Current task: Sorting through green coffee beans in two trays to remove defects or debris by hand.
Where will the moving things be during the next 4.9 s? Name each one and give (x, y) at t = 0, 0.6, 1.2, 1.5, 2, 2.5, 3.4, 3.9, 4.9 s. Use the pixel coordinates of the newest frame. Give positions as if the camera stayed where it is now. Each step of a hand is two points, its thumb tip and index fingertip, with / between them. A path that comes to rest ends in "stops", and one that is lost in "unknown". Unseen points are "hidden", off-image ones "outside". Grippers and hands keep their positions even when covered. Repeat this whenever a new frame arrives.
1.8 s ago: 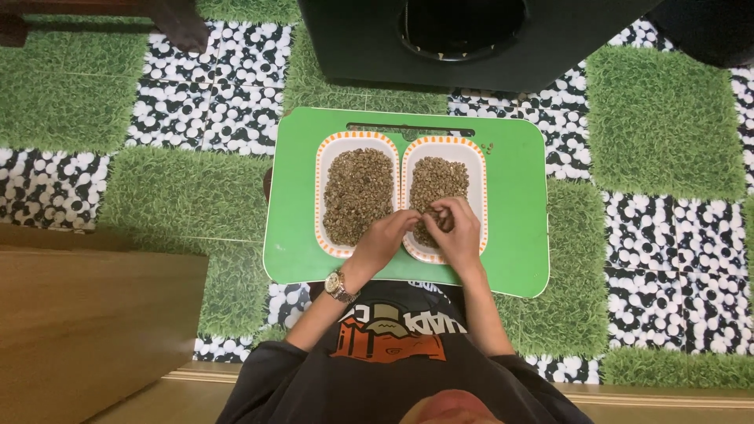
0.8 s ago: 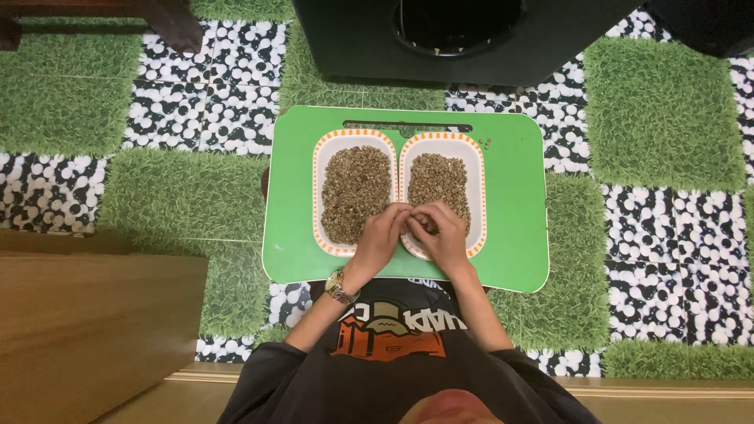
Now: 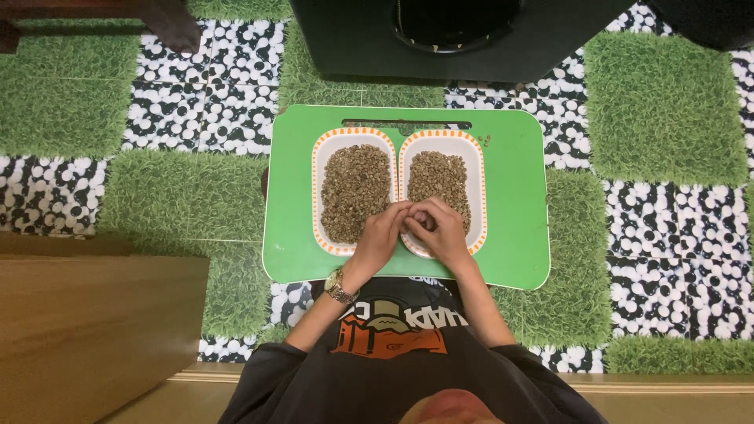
left hand: (404, 212)/(415, 205) (375, 199)/(384, 191) (378, 204)/(370, 211) (387, 208)/(383, 211) (407, 223)/(397, 221) (380, 193)/(374, 182) (349, 178)/(351, 172) (349, 174)/(351, 176) (404, 224)/(402, 219)
right hand: (406, 219)/(410, 214) (418, 212)/(422, 209) (424, 210)/(429, 210) (422, 213)/(426, 211) (404, 220)/(407, 215) (427, 213)/(428, 209) (435, 214)/(438, 210) (432, 211)/(438, 207) (404, 226)/(405, 218)

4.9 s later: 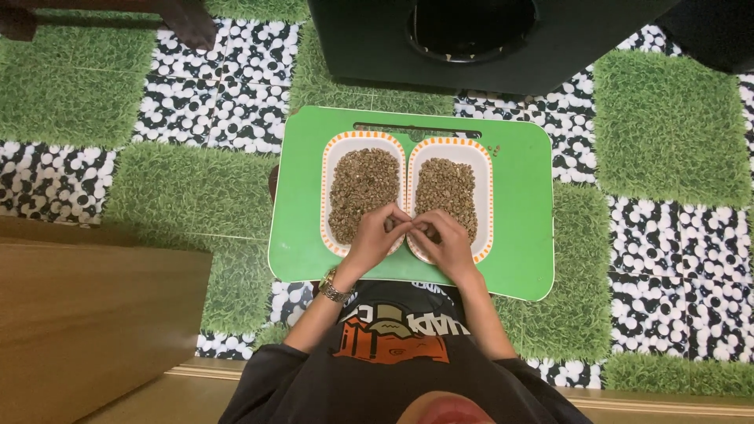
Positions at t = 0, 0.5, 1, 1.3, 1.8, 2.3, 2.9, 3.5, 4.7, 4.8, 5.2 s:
green coffee bean: (412, 224) (415, 225) (417, 225) (418, 226) (417, 229) (417, 232) (443, 218) hidden hidden hidden hidden
left hand: (413, 227)/(410, 222) (415, 226)/(412, 223) (416, 226)/(414, 224) (416, 226)/(413, 224) (420, 230)/(420, 227) (418, 234)/(417, 232) (436, 228)/(438, 225) (390, 187)/(380, 171) (369, 179)/(380, 171) (376, 175)/(379, 173) (388, 183)/(387, 181)
right hand: (412, 229)/(413, 221) (417, 229)/(416, 223) (417, 230)/(419, 226) (436, 220)/(439, 218) (419, 228)/(416, 230) (419, 231)/(419, 230) (446, 223)/(446, 217) (443, 226)/(446, 221) stops

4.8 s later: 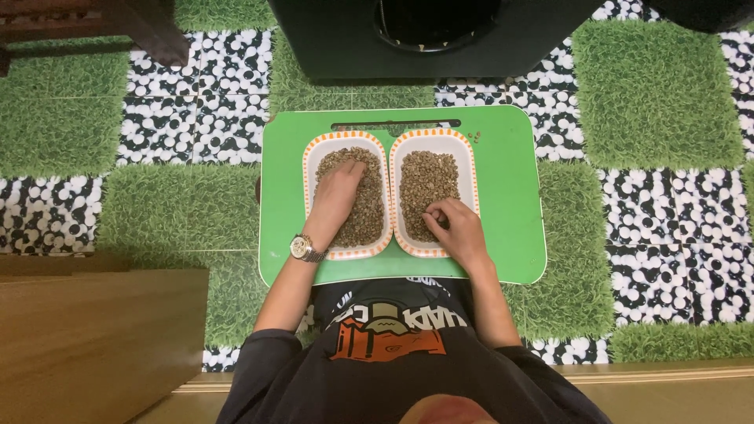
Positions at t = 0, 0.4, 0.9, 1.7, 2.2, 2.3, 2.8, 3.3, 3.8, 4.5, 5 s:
green coffee bean: hidden hidden hidden (374, 181) (419, 213) (419, 214) (429, 214) hidden hidden hidden hidden
left hand: (358, 174)/(362, 172) (370, 181)/(370, 180) (355, 179)/(359, 174) (369, 188)/(376, 183) (412, 219)/(417, 214) (414, 220)/(417, 216) (425, 222)/(424, 216) (366, 193)/(352, 178) (347, 197)/(345, 191) (382, 223)/(387, 218) (394, 229)/(398, 226)
right hand: (427, 217)/(430, 214) (427, 216)/(429, 214) (427, 217)/(429, 215) (426, 217)/(428, 215) (422, 218)/(421, 216) (422, 219)/(421, 217) (430, 221)/(434, 215) (428, 218)/(433, 215) (427, 220)/(431, 218) (402, 226)/(401, 225) (399, 232)/(397, 228)

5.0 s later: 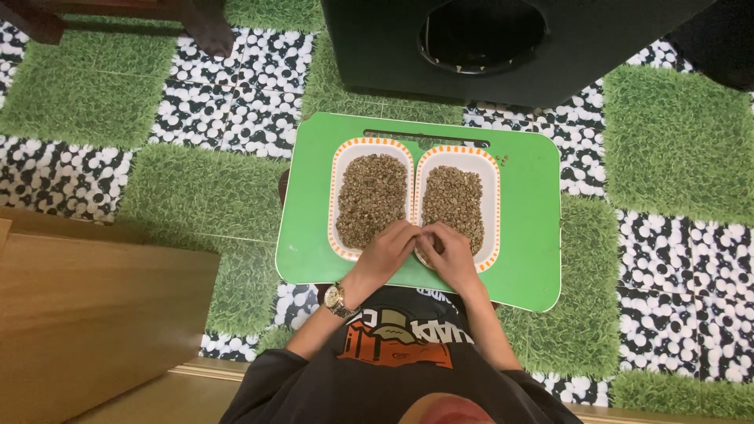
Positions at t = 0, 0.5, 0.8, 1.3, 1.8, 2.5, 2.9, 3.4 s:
left hand: (417, 236)/(422, 234) (391, 232)/(397, 226) (387, 235)/(393, 226) (407, 238)/(411, 233) (409, 240)/(407, 236) (417, 240)/(417, 228) (366, 207)/(359, 191) (372, 206)/(373, 200)
right hand: (421, 240)/(418, 236) (405, 234)/(403, 231) (401, 235)/(403, 234) (406, 239)/(404, 237) (447, 233)/(451, 225) (421, 244)/(418, 239) (448, 229)/(448, 224) (445, 230)/(446, 227)

